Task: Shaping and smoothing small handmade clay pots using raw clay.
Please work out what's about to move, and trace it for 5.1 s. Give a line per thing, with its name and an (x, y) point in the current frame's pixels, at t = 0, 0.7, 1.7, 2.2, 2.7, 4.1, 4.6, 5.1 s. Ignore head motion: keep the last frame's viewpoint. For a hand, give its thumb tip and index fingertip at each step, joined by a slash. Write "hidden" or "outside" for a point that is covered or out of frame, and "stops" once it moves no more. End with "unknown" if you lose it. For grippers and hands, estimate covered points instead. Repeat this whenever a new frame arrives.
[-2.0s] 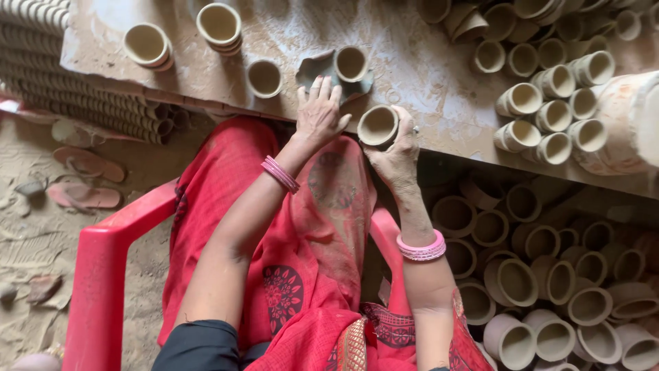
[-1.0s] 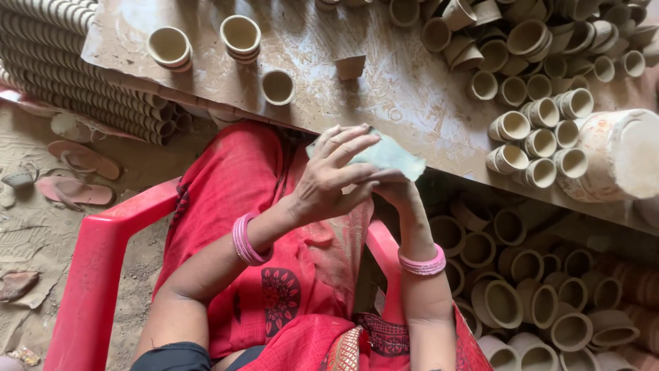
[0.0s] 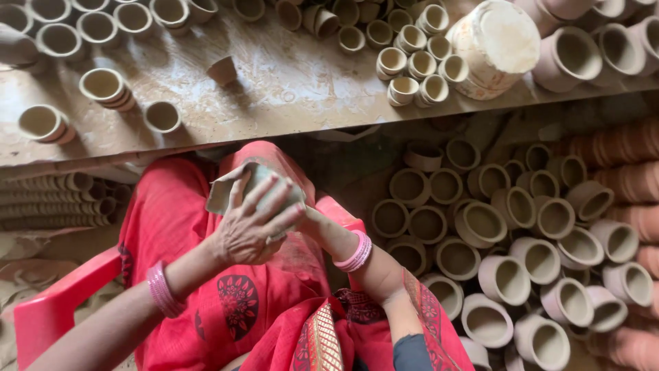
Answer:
small clay cup: hidden hidden (281, 202) hidden hidden hidden (278, 236) (278, 237)
grey-green sandpaper sheet: (247, 188) (227, 209) (265, 222) (239, 219) (247, 223) hidden (270, 221) (263, 230)
left hand: (284, 242)/(303, 217) (289, 235)/(305, 220) (270, 181)/(275, 163) (290, 217)/(293, 198) (289, 215)/(283, 192) (273, 208)/(277, 192) (265, 196)/(268, 181) (288, 216)/(293, 198)
right hand: (279, 198)/(264, 184) (265, 203)/(261, 182) (282, 195)/(283, 194) (286, 203)/(281, 203) (292, 201)/(287, 178) (271, 215)/(273, 210) (274, 232)/(281, 227) (291, 216)/(290, 206)

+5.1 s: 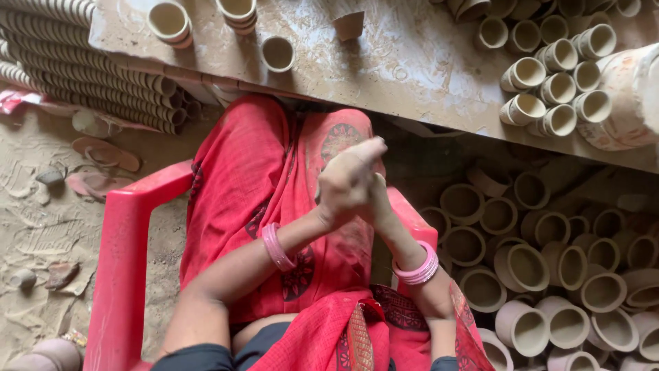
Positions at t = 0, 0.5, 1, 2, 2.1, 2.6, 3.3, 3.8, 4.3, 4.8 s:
small clay cup: (344, 190) (344, 192) (344, 193) (338, 198) (339, 197) (337, 201) (334, 194) (340, 153) (344, 118) (353, 107)
grey-green sandpaper sheet: (338, 178) (335, 189) (330, 202) (330, 213) (331, 213) (329, 214) (326, 212) (333, 124) (335, 120) (344, 114)
left hand: (373, 174)/(386, 158) (377, 172)/(386, 158) (330, 156)/(340, 149) (326, 172)/(334, 158) (327, 173)/(333, 157) (324, 174)/(333, 159) (323, 168)/(335, 155) (370, 174)/(388, 148) (344, 73)/(350, 58) (353, 60)/(363, 52)
right hand: (358, 173)/(359, 162) (344, 175)/(341, 172) (350, 181)/(341, 175) (331, 187)/(331, 187) (332, 187)/(331, 187) (328, 190)/(328, 188) (326, 184)/(329, 179) (339, 152)/(341, 145) (343, 110)/(338, 101) (355, 98)/(352, 103)

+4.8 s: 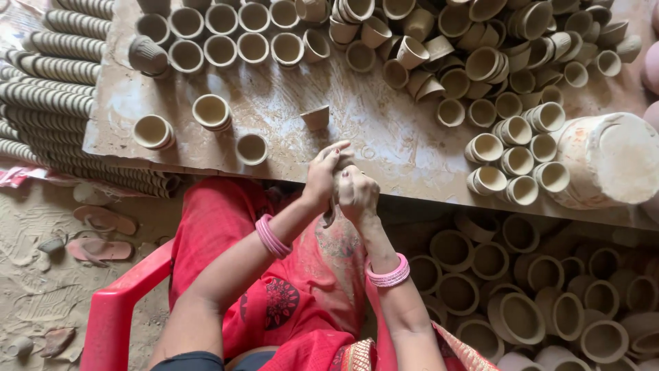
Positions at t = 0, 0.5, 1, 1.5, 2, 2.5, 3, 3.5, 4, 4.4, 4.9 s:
small clay cup: (343, 181) hidden hidden hidden hidden (326, 170) (323, 163) (307, 155) (315, 166) (328, 162) (311, 167)
grey-green sandpaper sheet: (332, 201) (307, 179) (279, 154) (299, 164) (304, 177) (298, 169) (289, 165) (285, 166) (278, 139) (328, 177) (282, 159)
left hand: (339, 151)/(350, 141) (349, 164)/(355, 148) (336, 163)/(343, 141) (337, 149)/(342, 132) (315, 134)/(320, 124) (297, 137)/(304, 133) (329, 174)/(332, 157) (315, 167)/(316, 153) (309, 171)/(315, 158) (331, 175)/(334, 160) (309, 184)/(317, 173)
right hand: (345, 174)/(343, 175) (336, 163)/(335, 150) (316, 164)/(316, 150) (324, 160)/(318, 154) (314, 162)/(310, 153) (331, 165)/(314, 158) (338, 151)/(321, 151) (319, 145)/(302, 149) (316, 154)/(308, 151) (339, 152)/(322, 147) (320, 157)/(307, 157)

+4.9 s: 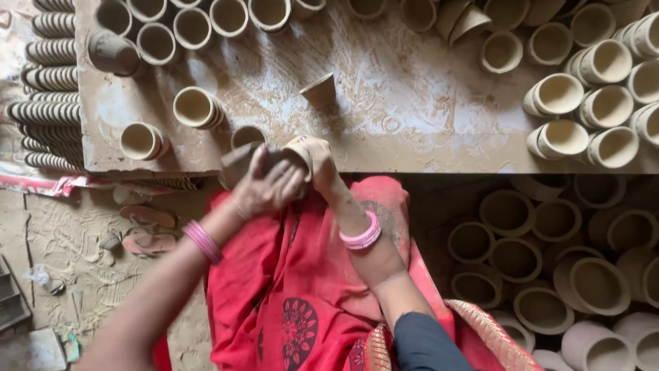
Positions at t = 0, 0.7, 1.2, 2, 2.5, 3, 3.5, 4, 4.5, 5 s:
small clay cup: (298, 160) (287, 157) (306, 162) (296, 165) (301, 168) (293, 159) (301, 168) (331, 150) (317, 148) (296, 166)
grey-green sandpaper sheet: (252, 164) (276, 179) (242, 145) (291, 190) (286, 194) (289, 183) (275, 191) (243, 213) (249, 208) (228, 162)
left hand: (296, 185)/(302, 170) (299, 179)/(300, 163) (287, 184)/(301, 167) (299, 185)/(296, 168) (312, 198)/(311, 181) (301, 182)/(301, 166) (303, 196)/(304, 176) (242, 207)/(241, 179) (242, 206)/(247, 179) (207, 166)/(228, 142)
right hand: (305, 145)/(291, 147) (303, 147)/(286, 140) (307, 137)/(292, 147) (301, 148)/(286, 151) (316, 147)/(297, 149) (298, 157)/(282, 147) (312, 147)/(293, 153) (343, 128)/(311, 144) (330, 141)/(318, 130) (300, 173)/(291, 162)

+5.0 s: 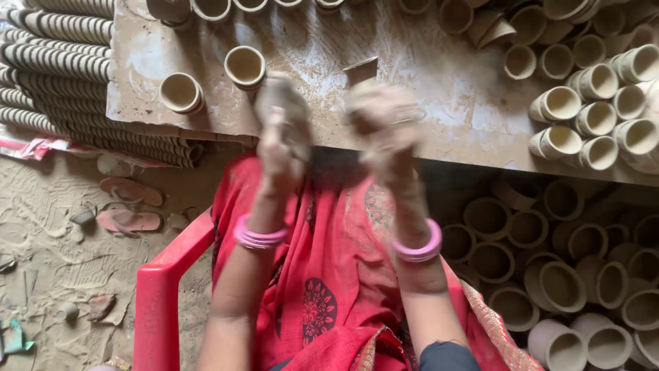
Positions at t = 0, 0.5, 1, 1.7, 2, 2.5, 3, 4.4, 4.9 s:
small clay cup: (369, 109) (378, 130) (404, 196) (435, 214) (422, 215) (417, 219) (403, 215) (404, 219) (404, 223)
grey-green sandpaper sheet: (284, 111) (292, 137) (276, 165) (333, 224) (349, 238) (356, 241) (353, 229) (347, 229) (346, 235)
left hand: (265, 111)/(287, 92) (279, 134)/(297, 108) (254, 164)/(269, 134) (321, 236)/(335, 197) (348, 254)/(356, 216) (397, 253)/(405, 228) (395, 245)/(404, 229) (393, 254)/(407, 234) (391, 245)/(404, 234)
right hand: (365, 120)/(371, 101) (346, 150)/(350, 134) (432, 168)/(385, 172) (461, 191)/(419, 190) (453, 192)/(413, 196) (441, 205)/(410, 202) (415, 203)/(400, 200) (420, 203)/(398, 205) (420, 206)/(398, 204)

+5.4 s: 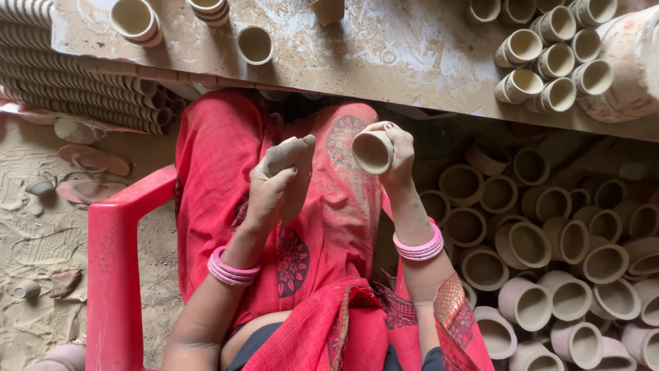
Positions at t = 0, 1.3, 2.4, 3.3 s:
small clay cup: (374, 150) (367, 158) (364, 155) (361, 167)
grey-green sandpaper sheet: (290, 173) (310, 164) (312, 167) (296, 173)
left hand: (294, 171)/(294, 140) (364, 176)/(376, 157) (365, 177)/(375, 158) (345, 197)/(359, 185)
right hand: (388, 127)/(364, 137) (383, 138)/(364, 138) (372, 142)/(363, 138) (364, 154)/(350, 155)

